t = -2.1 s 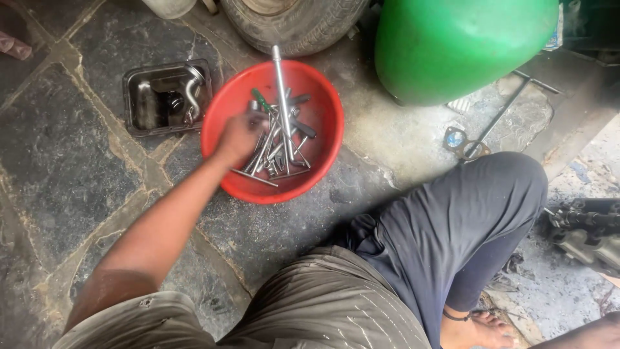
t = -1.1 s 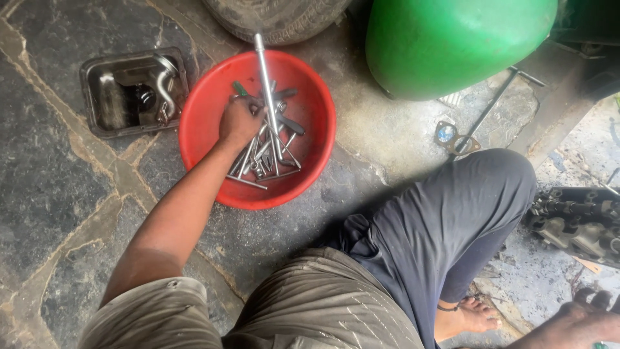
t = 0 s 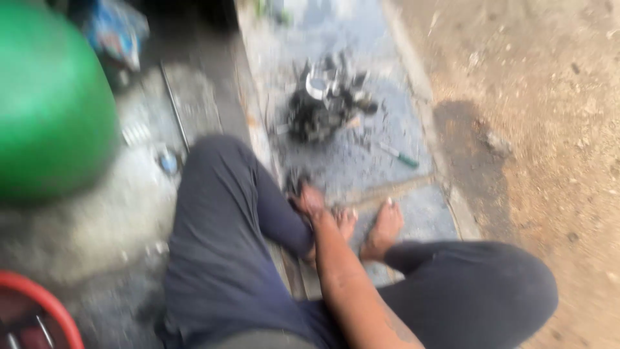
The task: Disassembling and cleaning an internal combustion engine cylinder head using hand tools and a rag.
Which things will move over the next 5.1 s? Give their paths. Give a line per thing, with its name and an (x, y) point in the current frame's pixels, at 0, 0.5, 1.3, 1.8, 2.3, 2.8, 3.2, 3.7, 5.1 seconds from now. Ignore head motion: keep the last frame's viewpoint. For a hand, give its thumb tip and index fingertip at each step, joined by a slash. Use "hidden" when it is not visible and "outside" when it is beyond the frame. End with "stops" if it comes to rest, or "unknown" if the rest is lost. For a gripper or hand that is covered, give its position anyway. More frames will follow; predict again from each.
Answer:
L-shaped steel socket wrench handle: hidden hidden (33, 322) (15, 249) (96, 324) (50, 271) (148, 321) (269, 264) (82, 290)
dark greasy rag: (295, 184) (318, 200) (272, 236) (247, 249) (287, 218) (272, 239) (292, 222) (309, 209) (309, 209)
large chrome socket: hidden hidden (241, 266) (249, 261) (265, 226) (288, 230) (286, 222) (322, 180) hidden
right hand: (290, 196)/(304, 179) (352, 187)/(340, 177) (273, 238)/(259, 227) (246, 224)/(230, 226) (279, 209)/(273, 199) (294, 202)/(295, 190) (303, 206)/(308, 202) (350, 196)/(349, 178) (157, 320)/(147, 308)

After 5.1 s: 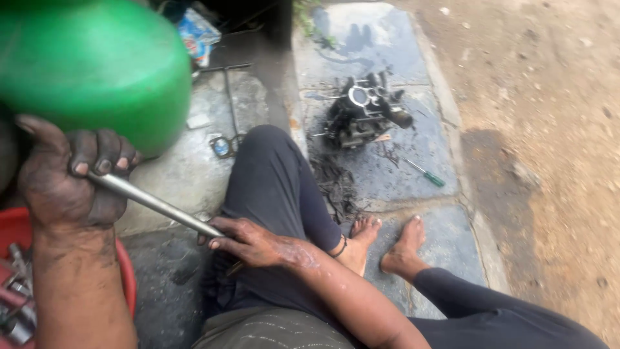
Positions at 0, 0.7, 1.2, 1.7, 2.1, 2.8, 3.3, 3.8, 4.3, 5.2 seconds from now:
L-shaped steel socket wrench handle: (160, 206) (76, 240) (192, 162) (200, 171) (200, 176) (207, 175) (207, 178) (210, 141) (319, 77) (260, 161)
small chrome socket: hidden hidden hidden hidden hidden hidden hidden (124, 268) (272, 213) (291, 204)
long green-handled screwdriver: hidden hidden (84, 300) (93, 294) (93, 294) (93, 294) (93, 294) (88, 277) (72, 282) hidden
left hand: (22, 134)/(75, 182) outside (124, 267)/(120, 271) (144, 294)/(133, 305) (199, 285)/(180, 279) (144, 320)/(134, 294) (146, 301)/(119, 289) (127, 277)/(121, 264) (260, 213)/(277, 203) (292, 197)/(293, 206)
right hand: (208, 250)/(198, 241) (208, 254)/(183, 269) (251, 208)/(240, 213) (256, 208)/(242, 212) (256, 213)/(243, 213) (257, 210)/(247, 209) (258, 217)/(246, 214) (269, 196)/(252, 199) (336, 150)/(313, 146) (340, 209)/(317, 190)

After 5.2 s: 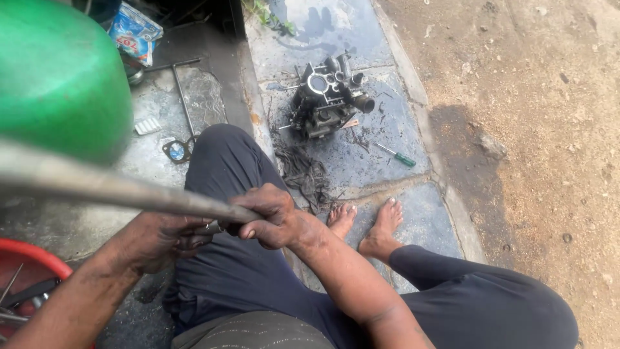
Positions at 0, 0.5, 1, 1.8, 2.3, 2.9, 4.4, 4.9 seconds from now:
L-shaped steel socket wrench handle: (145, 197) (157, 120) (175, 190) (327, 173) (331, 164) (315, 170) (306, 180) (298, 165)
engine cylinder head: (327, 99) (327, 99) (327, 99) (327, 99) (327, 99) (327, 99) (333, 109) (333, 110)
small chrome socket: (210, 228) (230, 204) (274, 152) (347, 124) (348, 116) (346, 117) (343, 131) (346, 129)
left hand: (209, 221)/(216, 228) (233, 188)/(234, 200) (156, 125)/(219, 156) (307, 183)/(327, 166) (325, 165)/(333, 156) (302, 177)/(307, 162) (331, 126)/(329, 118) (322, 128)/(322, 130)
right hand: (248, 234)/(225, 215) (262, 208)/(242, 190) (276, 171)/(277, 170) (350, 151)/(349, 145) (352, 144)/(342, 140) (347, 140)/(340, 137) (362, 160)/(353, 146) (361, 154)/(354, 142)

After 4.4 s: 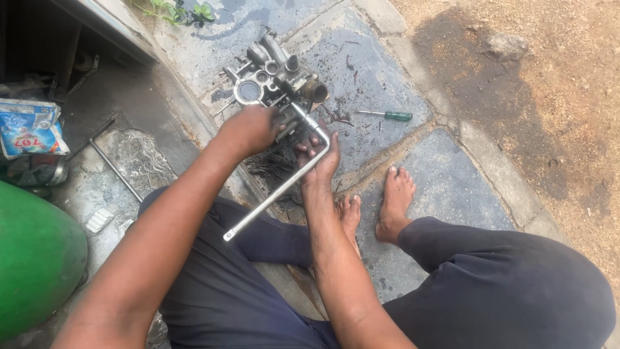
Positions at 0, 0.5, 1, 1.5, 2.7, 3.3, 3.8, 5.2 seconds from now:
L-shaped steel socket wrench handle: (283, 188) (266, 179) (279, 187) (296, 190) (301, 174) (231, 180) (217, 180) (200, 150)
engine cylinder head: (271, 94) (275, 90) (273, 91) (268, 89) (268, 86) (281, 92) (286, 106) (288, 110)
small chrome socket: (298, 111) (300, 108) (300, 107) (299, 105) (296, 111) (287, 130) (280, 145) (270, 140)
left hand: (276, 126)/(270, 112) (270, 126)/(272, 125) (272, 121)/(275, 122) (272, 121)/(272, 124) (274, 203)/(272, 200) (202, 178)/(202, 179) (176, 175)/(186, 175) (170, 130)/(169, 139)
right hand: (336, 134)/(319, 121) (330, 130)/(317, 118) (337, 124)/(317, 115) (332, 123)/(316, 118) (312, 90)/(301, 94) (312, 115)/(298, 115) (315, 139)/(287, 139) (302, 145)/(277, 135)

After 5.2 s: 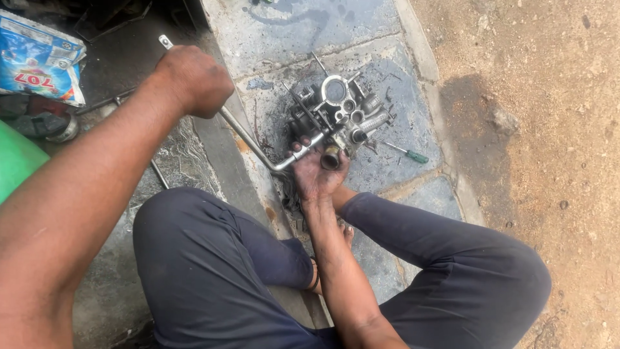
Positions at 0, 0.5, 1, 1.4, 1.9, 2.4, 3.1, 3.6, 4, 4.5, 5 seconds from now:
L-shaped steel socket wrench handle: (232, 123) (234, 116) (262, 145) (262, 145) (266, 161) (272, 173) (370, 233) (386, 223) (365, 221) (340, 222) (356, 218)
engine cylinder head: (331, 111) (335, 112) (307, 105) (309, 117) (314, 120) (306, 128) stops
small chrome socket: (317, 140) (317, 141) (331, 170) (331, 171) (321, 185) (321, 188) (329, 192) (335, 196) (321, 186) (319, 172) (329, 170)
left hand: (206, 89)/(199, 98) (212, 81)/(212, 91) (248, 104)/(241, 112) (241, 107)/(242, 115) (261, 134)/(258, 140) (270, 153)/(265, 156) (408, 234)/(414, 221) (308, 181)/(295, 171) (314, 172)/(291, 154) (316, 183)/(322, 176) (323, 179)/(329, 165)
right hand: (345, 155)/(316, 134) (347, 155)/(320, 135) (345, 174)/(329, 168) (339, 171)/(326, 165) (317, 181)/(315, 179) (325, 180)/(313, 177) (394, 219)/(383, 209) (441, 239)/(409, 239) (415, 230)/(386, 236) (377, 223)/(360, 235) (391, 215)/(376, 228)

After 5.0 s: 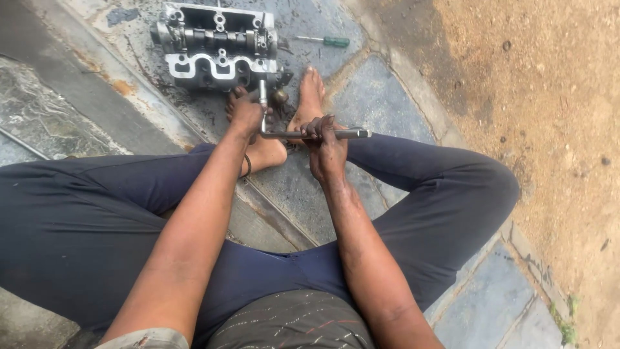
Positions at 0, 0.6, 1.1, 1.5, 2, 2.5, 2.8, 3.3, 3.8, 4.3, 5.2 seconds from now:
L-shaped steel socket wrench handle: (305, 136) (325, 131) (331, 137) (325, 124) (334, 144) (322, 130) (341, 132) (233, 119) (265, 105) (329, 117) (286, 73)
small chrome socket: (263, 89) (276, 88) (282, 84) (272, 79) (283, 90) (269, 78) (289, 80) (248, 75) (266, 78) (286, 75) (285, 57)
left hand: (266, 106)/(268, 90) (283, 97)/(249, 80) (285, 90)/(255, 77) (293, 84)/(294, 73) (309, 85)/(314, 84) (283, 73)/(294, 85) (284, 71)/(296, 81) (282, 68)/(291, 80) (289, 74)/(281, 78) (300, 79)/(289, 77) (279, 70)/(259, 71)
right hand: (332, 115)/(322, 135) (361, 110)/(347, 128) (342, 121)/(340, 122) (416, 114)/(365, 114) (405, 103)/(324, 101) (482, 94)/(424, 74) (490, 111)/(428, 100) (87, 135)/(72, 92) (134, 107)/(138, 88) (361, 99)/(350, 117) (198, 98)/(195, 60)

